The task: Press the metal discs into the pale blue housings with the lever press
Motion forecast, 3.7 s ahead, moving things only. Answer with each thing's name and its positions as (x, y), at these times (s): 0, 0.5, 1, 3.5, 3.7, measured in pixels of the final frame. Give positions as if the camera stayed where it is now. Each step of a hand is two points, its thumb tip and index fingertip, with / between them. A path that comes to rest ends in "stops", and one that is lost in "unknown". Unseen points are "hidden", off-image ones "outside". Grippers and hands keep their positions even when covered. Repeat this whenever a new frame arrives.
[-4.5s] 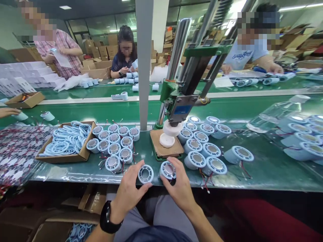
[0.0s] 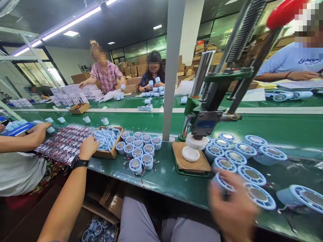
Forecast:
pale blue housing with metal disc: (147, 161) (150, 165) (185, 182) (192, 151) (192, 151)
pale blue slotted ring: hidden (117, 156) (163, 179) hidden hidden
pale blue housing with metal disc: (135, 166) (135, 166) (135, 166) (140, 172) (165, 172)
left hand: (98, 142)/(96, 141) (114, 154)/(116, 150) (163, 177)/(167, 169) (140, 177)/(143, 167) (165, 182)/(167, 168)
right hand: (184, 176)/(180, 162) (150, 172)/(147, 162) (185, 187)/(183, 174) unknown

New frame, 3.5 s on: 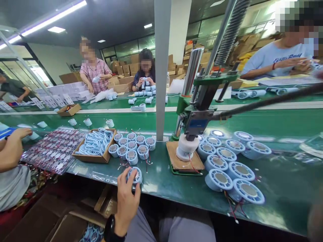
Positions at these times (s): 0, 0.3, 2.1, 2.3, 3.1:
pale blue housing with metal disc: (134, 176) (160, 173) (163, 170) (163, 170) (171, 178)
pale blue slotted ring: hidden hidden (149, 184) (148, 182) (140, 180)
left hand: (135, 181)/(137, 170) (160, 184)/(161, 170) (150, 194)/(151, 179) (151, 194)/(154, 183) (142, 191)/(141, 182)

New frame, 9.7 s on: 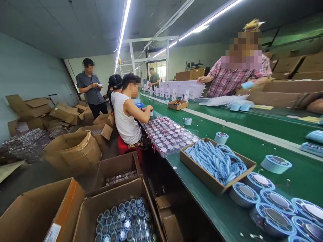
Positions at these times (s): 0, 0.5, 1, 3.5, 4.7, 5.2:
pale blue housing with metal disc: (276, 163) (276, 163) (276, 163) (276, 163) outside outside

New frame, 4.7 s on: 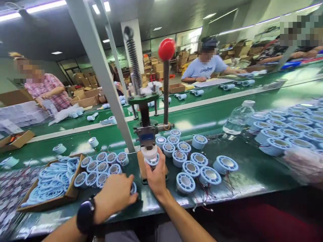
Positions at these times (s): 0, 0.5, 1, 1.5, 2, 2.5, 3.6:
pale blue housing with metal disc: (132, 189) (130, 178) (130, 178) (143, 195) (150, 195) (139, 196) (140, 163)
pale blue slotted ring: hidden hidden hidden (69, 169) (134, 197) (138, 194) (139, 162)
press lever with red knob: (166, 87) (166, 87) (166, 87) (166, 87) (166, 87) (166, 87) (172, 84)
left hand: (133, 186)/(128, 178) (77, 172)/(81, 168) (65, 171)/(66, 168) (71, 173)/(70, 167) (137, 206)/(135, 185) (134, 206)/(138, 178) (143, 171)/(141, 158)

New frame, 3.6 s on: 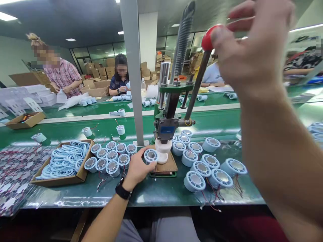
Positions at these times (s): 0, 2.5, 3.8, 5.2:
pale blue housing with metal disc: (150, 157) (162, 155) hidden hidden
pale blue housing with metal disc: (121, 130) (121, 130) (121, 130) (149, 186)
pale blue slotted ring: hidden hidden (143, 183) (149, 187)
left hand: (154, 164)/(153, 151) (95, 147)/(92, 148) (137, 192)/(145, 177) (149, 197)/(143, 173)

